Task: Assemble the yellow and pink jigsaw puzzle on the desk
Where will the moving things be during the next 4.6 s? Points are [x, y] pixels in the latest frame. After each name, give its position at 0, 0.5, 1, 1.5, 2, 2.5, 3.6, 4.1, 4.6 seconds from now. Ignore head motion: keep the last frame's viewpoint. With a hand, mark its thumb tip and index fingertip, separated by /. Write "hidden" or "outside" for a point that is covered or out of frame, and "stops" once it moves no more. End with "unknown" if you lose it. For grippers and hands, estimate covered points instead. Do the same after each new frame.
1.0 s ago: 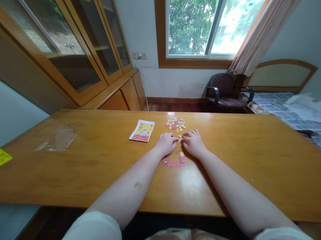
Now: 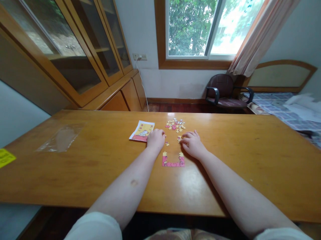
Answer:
yellow puzzle edge piece: hidden hidden hidden hidden [191, 139] [188, 138] [179, 138] [164, 145] [164, 145]
left hand: [164, 135]/[164, 135] [165, 136]/[165, 136] [176, 143]/[180, 141] [176, 143]/[181, 141] [162, 129]/[166, 129] [165, 131]/[168, 130] [178, 139]/[178, 140] [164, 143]/[163, 146] [162, 147]/[161, 147]
right hand: [183, 143]/[180, 144] [183, 142]/[180, 142] [196, 134]/[196, 134] [195, 138]/[191, 138] [193, 141]/[191, 140] [190, 140]/[187, 140] [181, 139]/[180, 138] stops

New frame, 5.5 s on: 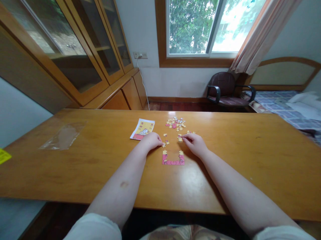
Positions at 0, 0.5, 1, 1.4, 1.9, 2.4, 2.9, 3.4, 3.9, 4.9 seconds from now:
left hand: [163, 146]/[161, 145] [163, 145]/[161, 145] [162, 142]/[161, 143] [162, 145]/[160, 144] [162, 145]/[160, 144] [162, 145]/[160, 144] [165, 138]/[164, 140] [169, 142]/[170, 141] [169, 140]/[169, 140] [164, 136]/[167, 136]

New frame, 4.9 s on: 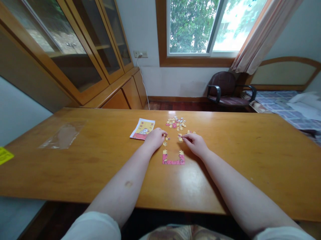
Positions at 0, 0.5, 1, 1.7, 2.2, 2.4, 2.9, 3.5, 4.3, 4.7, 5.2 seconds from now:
yellow puzzle piece with dark markings: [167, 139] [167, 139] [166, 140] [165, 140] [165, 139] [165, 139] [165, 138] [167, 138] [173, 144] [174, 146] [177, 147]
left hand: [164, 136]/[167, 135] [165, 138]/[166, 138] [165, 140]/[165, 140] [163, 140]/[163, 140] [163, 140]/[163, 140] [163, 140]/[163, 140] [161, 138]/[163, 138] [164, 137]/[166, 137] [173, 146]/[172, 144] [173, 145]/[173, 145] [176, 146]/[178, 147]
right hand: [184, 139]/[180, 139] [184, 139]/[180, 138] [184, 139]/[181, 138] [184, 139]/[181, 138] [184, 139]/[181, 138] [184, 139]/[181, 139] [184, 139]/[180, 139] [184, 139]/[180, 139] [184, 139]/[180, 139] [180, 143]/[177, 143] [179, 147]/[177, 147]

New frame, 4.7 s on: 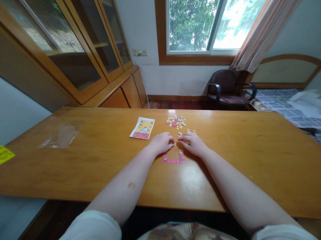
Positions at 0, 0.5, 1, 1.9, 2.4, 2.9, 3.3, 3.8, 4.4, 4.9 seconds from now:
yellow puzzle piece with dark markings: [174, 145] [177, 146] [177, 144] [180, 146] stops
left hand: [173, 144]/[173, 144] [176, 145]/[178, 146] [198, 180]/[192, 164] [200, 179]/[189, 157] [200, 179]/[190, 157] [200, 179]/[189, 157] [200, 179]/[189, 156] [199, 174]/[189, 156] [195, 170]/[186, 155] [194, 170]/[187, 156]
right hand: [180, 141]/[177, 141] [179, 145]/[177, 146] [178, 146]/[178, 146] [183, 146]/[183, 147] [183, 148]/[182, 149] [183, 148]/[183, 149] [183, 148]/[183, 149] [183, 146]/[183, 150] [202, 130]/[200, 131] [198, 140]/[200, 141]

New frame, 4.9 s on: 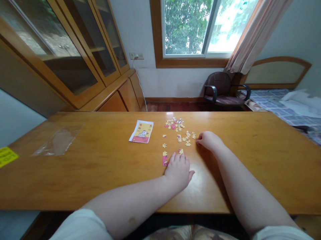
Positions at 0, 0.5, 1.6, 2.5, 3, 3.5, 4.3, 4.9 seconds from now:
yellow patterned puzzle piece: [197, 141] [196, 143] [191, 142] [179, 146] [178, 142] [177, 143] [166, 138] [171, 142]
left hand: [194, 172]/[187, 158] [195, 172]/[186, 160] [194, 173]/[186, 160] [194, 172]/[186, 160] [192, 168]/[185, 160] [166, 139]/[168, 139] [161, 141]/[161, 141] [173, 145]/[174, 140]
right hand: [197, 142]/[199, 142] [197, 146]/[196, 142] [190, 145]/[190, 141] [180, 145]/[181, 146] [179, 142]/[179, 144] [179, 143]/[177, 139] [180, 142]/[178, 141] [180, 142]/[178, 141]

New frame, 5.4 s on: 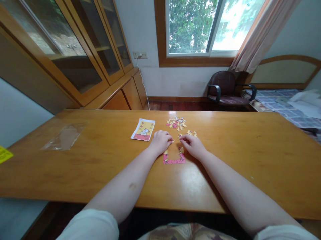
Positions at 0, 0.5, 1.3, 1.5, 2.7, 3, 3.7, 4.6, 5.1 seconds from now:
yellow patterned puzzle piece: [172, 142] [170, 140] [164, 141] [165, 140] hidden hidden [165, 140] stops
left hand: [172, 142]/[172, 142] [171, 140]/[170, 140] [163, 139]/[163, 139] [163, 138]/[164, 138] [165, 146]/[165, 145] [165, 145]/[166, 145] [167, 135]/[166, 137] [164, 133]/[165, 135] [164, 133]/[165, 135]
right hand: [181, 141]/[179, 141] [181, 141]/[179, 141] [181, 141]/[180, 142] [181, 141]/[180, 142] [183, 140]/[181, 141] [201, 126]/[199, 126] [197, 133]/[191, 131] [201, 132]/[195, 130] [200, 131]/[197, 130]

